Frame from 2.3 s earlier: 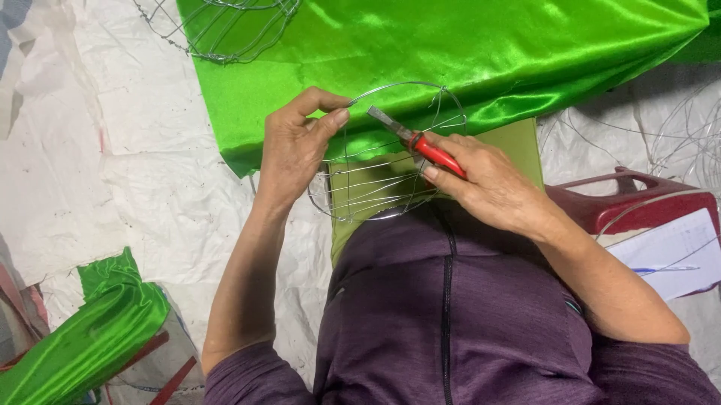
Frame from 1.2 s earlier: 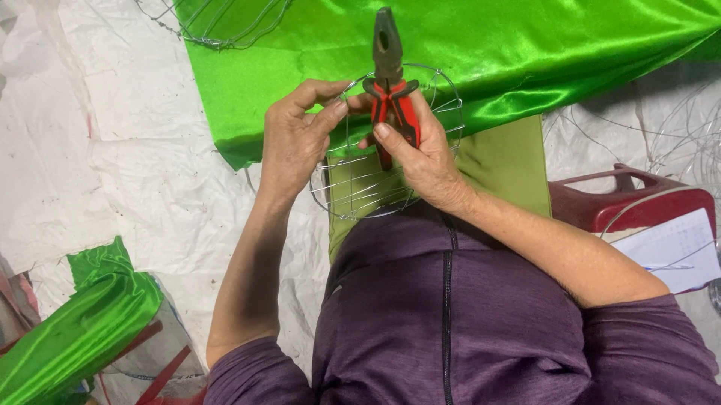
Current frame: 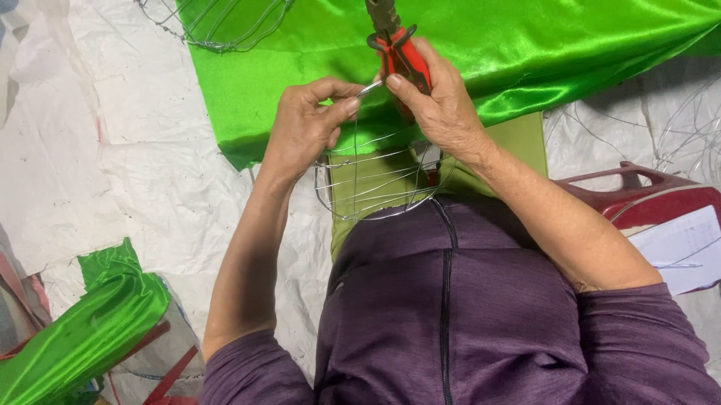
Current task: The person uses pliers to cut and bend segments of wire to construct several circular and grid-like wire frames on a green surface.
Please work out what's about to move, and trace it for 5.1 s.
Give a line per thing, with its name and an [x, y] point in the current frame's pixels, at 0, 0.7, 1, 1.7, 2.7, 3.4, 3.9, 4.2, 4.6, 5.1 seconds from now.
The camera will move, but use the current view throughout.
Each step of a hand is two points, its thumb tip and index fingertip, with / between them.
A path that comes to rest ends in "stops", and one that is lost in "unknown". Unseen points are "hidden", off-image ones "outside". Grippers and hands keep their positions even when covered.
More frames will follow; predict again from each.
red-handled pliers: [394, 45] [428, 107] [521, 79] [486, 137] [472, 151] [480, 148] [466, 146] [450, 144] [475, 132] [479, 152]
small round wire grid: [385, 149] [373, 115] [386, 38] [394, 41] [403, 51] [399, 50] [396, 45] [382, 44] [379, 38] [418, 30]
left hand: [359, 101]/[365, 99] [338, 101]/[331, 85] [406, 109]/[405, 97] [422, 119]/[426, 106] [426, 125]/[430, 114] [414, 121]/[418, 108] [412, 117]/[407, 111] [398, 116]/[392, 112] [404, 128]/[397, 117] [425, 153]/[417, 137]
right hand: [387, 75]/[383, 50] [435, 145]/[419, 100] [502, 130]/[492, 83] [477, 162]/[475, 160] [477, 181]/[475, 156] [484, 180]/[478, 151] [469, 172]/[456, 140] [454, 170]/[440, 143] [471, 157]/[468, 127] [475, 174]/[458, 146]

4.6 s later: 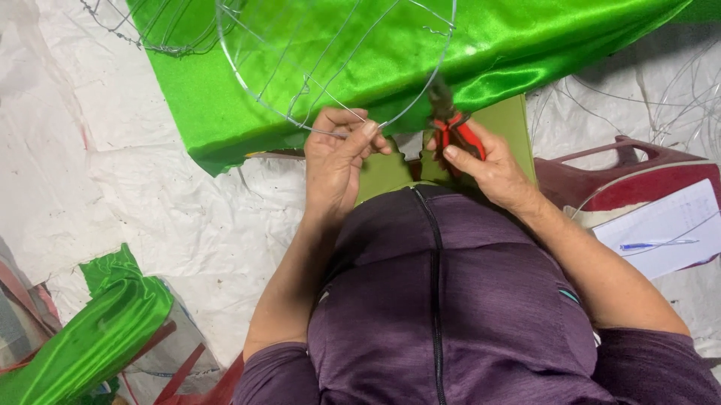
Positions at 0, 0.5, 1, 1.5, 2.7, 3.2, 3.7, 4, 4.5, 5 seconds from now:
red-handled pliers: [449, 123] [446, 148] [436, 154] [439, 147] [423, 151] [412, 137] [424, 139] [440, 103] [460, 80] [464, 77]
small round wire grid: [336, 32] [365, 24] [422, 41] [444, 40] outside [429, 3] outside outside outside outside
left hand: [371, 125]/[364, 113] [387, 154]/[377, 137] [374, 149]/[366, 136] [380, 140]/[369, 133] [378, 85]/[359, 80] [384, 73]/[382, 66] [348, 51]/[338, 47] [344, 53]/[332, 52] [365, 48]/[351, 53] [378, 44]/[363, 52]
right hand: [447, 149]/[442, 118] [444, 171]/[425, 143] [446, 163]/[417, 125] [474, 144]/[431, 123] [433, 179]/[398, 154] [419, 165]/[394, 143] [429, 172]/[416, 142] [473, 100]/[433, 82] [461, 69]/[442, 71] [492, 55]/[449, 69]

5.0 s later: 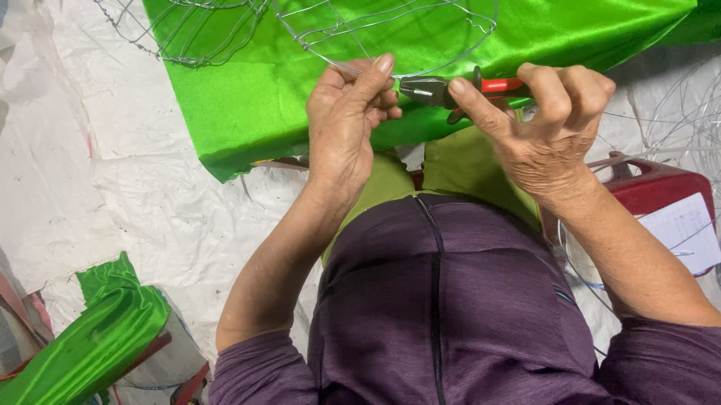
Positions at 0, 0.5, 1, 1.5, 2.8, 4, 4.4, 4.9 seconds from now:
red-handled pliers: [467, 94] [483, 99] [434, 133] [436, 133] [444, 149] [463, 96] [447, 98] [441, 112]
small round wire grid: [385, 20] [418, 11] [329, 12] [330, 20] [367, 30] [377, 34] [379, 38] [402, 43]
left hand: [388, 63]/[373, 69] [395, 67]/[384, 64] [380, 78]/[361, 72] [373, 79]/[358, 74] [392, 101]/[386, 98] [375, 81]/[367, 83] [376, 87]/[365, 87] [376, 92]/[367, 93]
right hand: [493, 75]/[454, 87] [497, 92]/[477, 70] [440, 165]/[429, 121] [438, 159]/[429, 114] [453, 168]/[434, 157] [497, 96]/[454, 87] [484, 98]/[439, 92] [459, 110]/[433, 98]

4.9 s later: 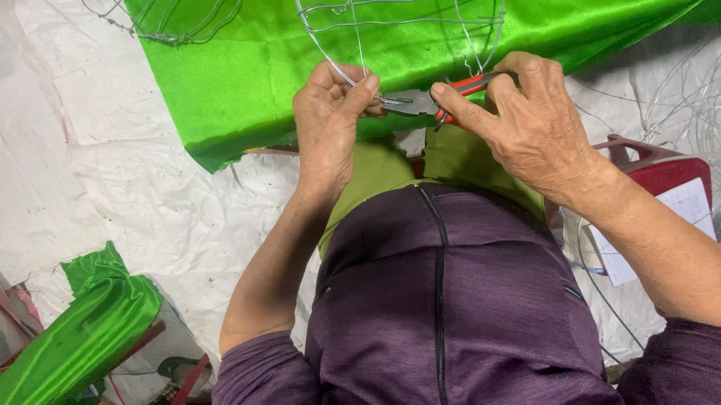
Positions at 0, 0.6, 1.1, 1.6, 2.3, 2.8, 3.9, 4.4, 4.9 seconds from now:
red-handled pliers: [445, 101] [438, 118] outside outside stops
small round wire grid: [403, 23] [419, 15] outside outside outside outside [384, 36] [402, 66] [406, 59]
left hand: [374, 79]/[364, 80] [373, 84]/[370, 77] [303, 82]/[300, 74] [305, 60]/[297, 43] [208, 5]/outside [213, 5]/outside [382, 23]/outside [399, 58]/outside [402, 58]/[364, 3]
right hand: [464, 99]/[437, 86] [466, 136]/[437, 100] outside outside outside outside [372, 16]/outside [392, 51]/outside [398, 53]/outside

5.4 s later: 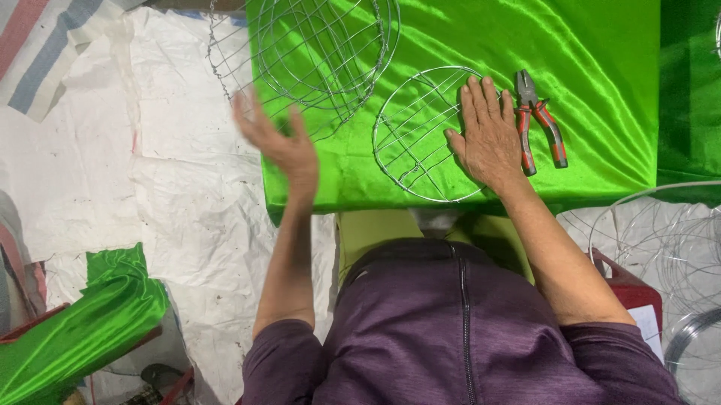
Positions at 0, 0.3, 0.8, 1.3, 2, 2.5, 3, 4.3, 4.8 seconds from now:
large wire grid with twisted rim: [299, 54] [299, 54] [275, 48] [264, 48] [328, 73] [412, 66] [431, 55] [498, 3] [484, 23]
left hand: [295, 101]/[254, 86] [208, 95]/[211, 99] [197, 84]/[198, 72] [156, 76]/[144, 58] [150, 118]/[85, 98] [279, 108]/[262, 84] [309, 104]/[303, 86] unknown
right hand: [445, 130]/[463, 88] [443, 130]/[460, 89] [440, 126]/[458, 83] [447, 118]/[464, 75] [545, 89]/[538, 59] [569, 75]/[547, 68] [600, 70]/[577, 65] outside/[670, 51] [718, 42]/[667, 50]

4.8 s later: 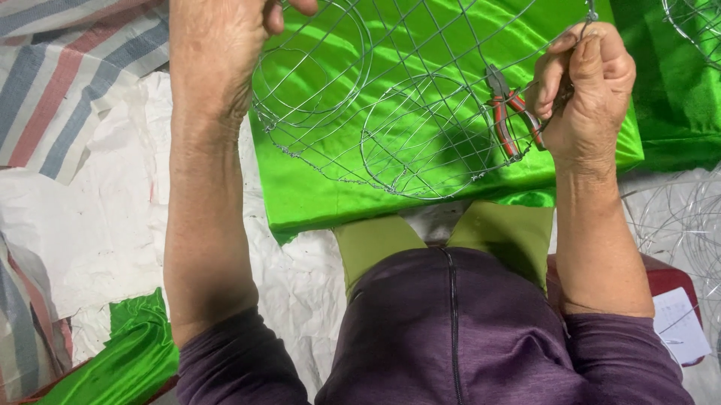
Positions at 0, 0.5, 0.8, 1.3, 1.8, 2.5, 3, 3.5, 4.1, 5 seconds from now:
red-handled pliers: [508, 107] [508, 107] [508, 107] [508, 107] [508, 107] [508, 107] [508, 107] [531, 76] [543, 71] [505, 128]
large wire grid with twisted rim: [411, 51] [402, 66] [402, 79] [371, 72] [328, 82] [336, 108] [343, 120] [349, 119] [324, 128] [330, 129]
left hand: outside outside/[286, 2] outside [203, 4]/outside [193, 4]/outside [258, 81]/[241, 61] [387, 128]/[389, 118] [392, 121]/[394, 113] [394, 108]/[385, 107] [388, 108]/[394, 104]
right hand: [588, 37]/[558, 50] [562, 36]/[535, 46] [575, 27]/[516, 29] [513, 45]/[501, 49] [477, 115]/[450, 106] [412, 137]/[403, 116] [489, 119]/[509, 88] [504, 123]/[527, 86] [523, 108]/[543, 93] [479, 177]/[495, 186]

